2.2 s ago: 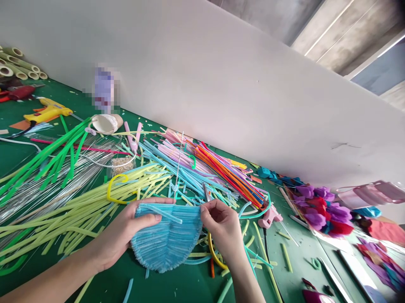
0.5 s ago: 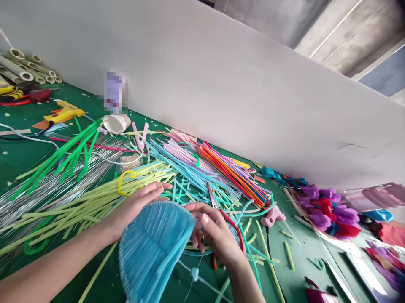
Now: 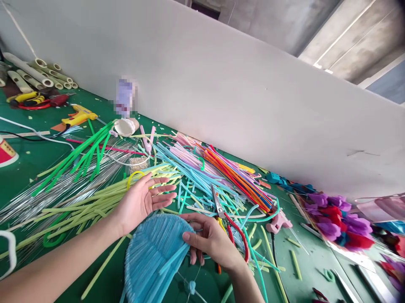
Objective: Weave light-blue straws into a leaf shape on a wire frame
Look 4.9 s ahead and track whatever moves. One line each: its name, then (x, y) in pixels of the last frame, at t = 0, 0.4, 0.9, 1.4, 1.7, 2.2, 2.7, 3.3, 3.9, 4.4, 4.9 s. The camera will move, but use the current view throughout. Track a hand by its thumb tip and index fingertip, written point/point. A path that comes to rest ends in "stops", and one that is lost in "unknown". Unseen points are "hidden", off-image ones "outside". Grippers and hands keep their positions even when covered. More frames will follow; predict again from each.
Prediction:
light-blue woven leaf on wire frame: (157, 255) (188, 191) (183, 194) (182, 191) (183, 192) (185, 192) (184, 191) (190, 193) (186, 200) (182, 207) (187, 204)
left hand: (155, 176)/(167, 179) (171, 190)/(178, 181) (176, 194)/(180, 193) (174, 194)/(180, 189) (177, 199)/(182, 191) (176, 201)/(182, 194) (177, 199)/(183, 194) (173, 193)/(171, 177) (216, 177)/(211, 173) (210, 182)/(204, 178) (218, 170)/(214, 168)
right hand: (185, 233)/(179, 218) (211, 203)/(213, 191) (201, 205)/(192, 216) (201, 209)/(208, 196) (204, 206)/(213, 195) (224, 207)/(223, 207) (210, 202)/(207, 212) (221, 197)/(215, 210) (214, 166)/(211, 161) (212, 178)/(207, 177) (216, 171)/(211, 162)

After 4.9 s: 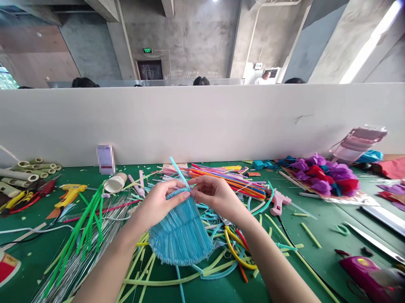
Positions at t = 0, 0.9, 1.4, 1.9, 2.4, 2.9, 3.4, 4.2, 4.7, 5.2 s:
light-blue woven leaf on wire frame: (180, 231) (185, 228) (187, 197) (185, 203) (185, 218) (182, 219) (185, 210) (172, 208) (180, 237) (179, 238)
scissors with red and yellow handles: (233, 235) (233, 235) (233, 235) (233, 235) (233, 235) (233, 235) (233, 235) (228, 228) (254, 214) (236, 220)
left hand: (192, 191)/(192, 189) (194, 194)/(193, 198) (187, 191)/(188, 187) (189, 193)/(190, 189) (192, 191)/(192, 195) (188, 185)/(190, 187) (183, 181)/(187, 181) (170, 177)/(171, 179) (187, 202)/(187, 206) (188, 203)/(189, 208)
right hand: (190, 193)/(187, 186) (188, 182)/(192, 195) (187, 190)/(189, 182) (189, 192)/(190, 189) (192, 187)/(194, 190) (197, 185)/(194, 189) (205, 178)/(202, 181) (240, 242)/(229, 219) (242, 214)/(242, 210) (245, 232)/(232, 211)

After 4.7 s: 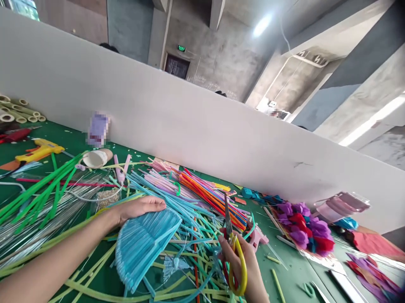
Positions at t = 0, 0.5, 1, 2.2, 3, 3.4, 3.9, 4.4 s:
light-blue woven leaf on wire frame: (144, 242) (143, 243) (145, 237) (145, 242) (139, 248) (124, 247) (103, 235) (110, 231)
scissors with red and yellow handles: (232, 244) (212, 244) (210, 250) (202, 241) (209, 234) (213, 237) stops
left hand: (168, 206)/(165, 210) (167, 207)/(166, 213) (165, 206)/(166, 208) (166, 208)/(166, 211) (166, 211)/(160, 216) (160, 203)/(153, 211) (148, 198)/(138, 203) (149, 197)/(142, 202)
right hand: (219, 239)/(220, 234) (215, 259)/(210, 232) (223, 265)/(205, 239) (209, 250)/(202, 230) (208, 236)/(207, 228) (179, 223)/(177, 234) (158, 217)/(156, 229) (159, 216)/(157, 225)

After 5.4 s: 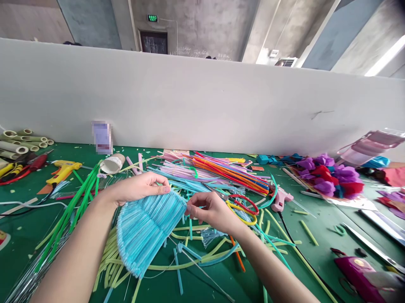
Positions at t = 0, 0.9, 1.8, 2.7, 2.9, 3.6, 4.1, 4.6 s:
light-blue woven leaf on wire frame: (148, 227) (191, 167) (193, 169) (196, 176) (196, 178) (197, 179) (196, 177) (192, 177)
left hand: (173, 190)/(166, 198) (172, 166)/(174, 163) (188, 179)/(187, 165) (194, 177)/(192, 171) (196, 177)/(193, 171) (198, 176)/(195, 173) (195, 171)/(194, 168) (187, 167)/(189, 166)
right hand: (185, 208)/(186, 214) (209, 176)/(207, 179) (211, 176)/(204, 171) (210, 180)/(201, 177) (208, 180)/(201, 178) (209, 179)/(202, 175) (210, 177)/(201, 174) (210, 174)/(199, 175)

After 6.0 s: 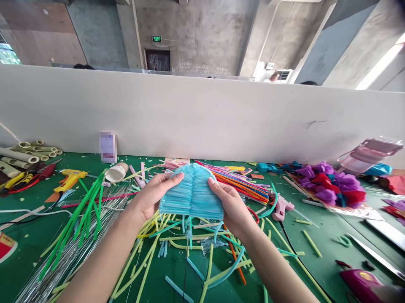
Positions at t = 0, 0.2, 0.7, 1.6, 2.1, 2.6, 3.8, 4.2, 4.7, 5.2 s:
light-blue woven leaf on wire frame: (192, 194) (189, 203) (194, 191) (214, 192) (198, 201) (205, 201) (202, 212) (196, 225) (203, 210) (196, 218)
left hand: (186, 174)/(188, 178) (187, 176)/(189, 181) (177, 164)/(190, 177) (199, 188)/(195, 181) (192, 177)/(193, 184) (194, 186)/(195, 194) (193, 192)/(190, 199) (196, 192)/(192, 199) (193, 189)/(190, 195) (193, 189)/(189, 194)
right hand: (208, 178)/(197, 182) (206, 179)/(195, 184) (212, 178)/(207, 179) (226, 171)/(209, 175) (213, 178)/(206, 189) (217, 175)/(210, 184) (208, 181)/(205, 194) (198, 189)/(201, 205) (212, 179)/(209, 192) (202, 185)/(201, 198)

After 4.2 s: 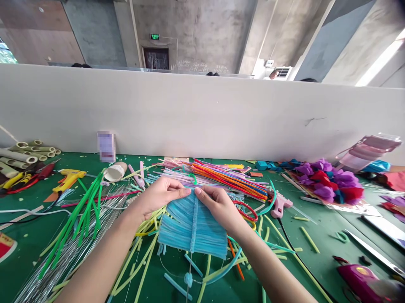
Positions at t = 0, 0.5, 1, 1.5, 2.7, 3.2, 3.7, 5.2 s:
light-blue woven leaf on wire frame: (194, 223) (201, 208) (194, 216) (196, 217) (183, 212) (185, 208) (188, 206) (168, 207)
left hand: (194, 190)/(190, 198) (190, 188)/(189, 194) (191, 188)/(187, 193) (189, 185)/(185, 190) (178, 214)/(178, 208) (176, 213)/(178, 212) (176, 214)/(177, 213) (163, 215)/(164, 206)
right hand: (196, 187)/(200, 203) (210, 177)/(207, 190) (200, 184)/(199, 197) (198, 183)/(198, 197) (203, 208)/(195, 217) (204, 209)/(200, 217) (206, 210)/(202, 217) (195, 200)/(192, 198)

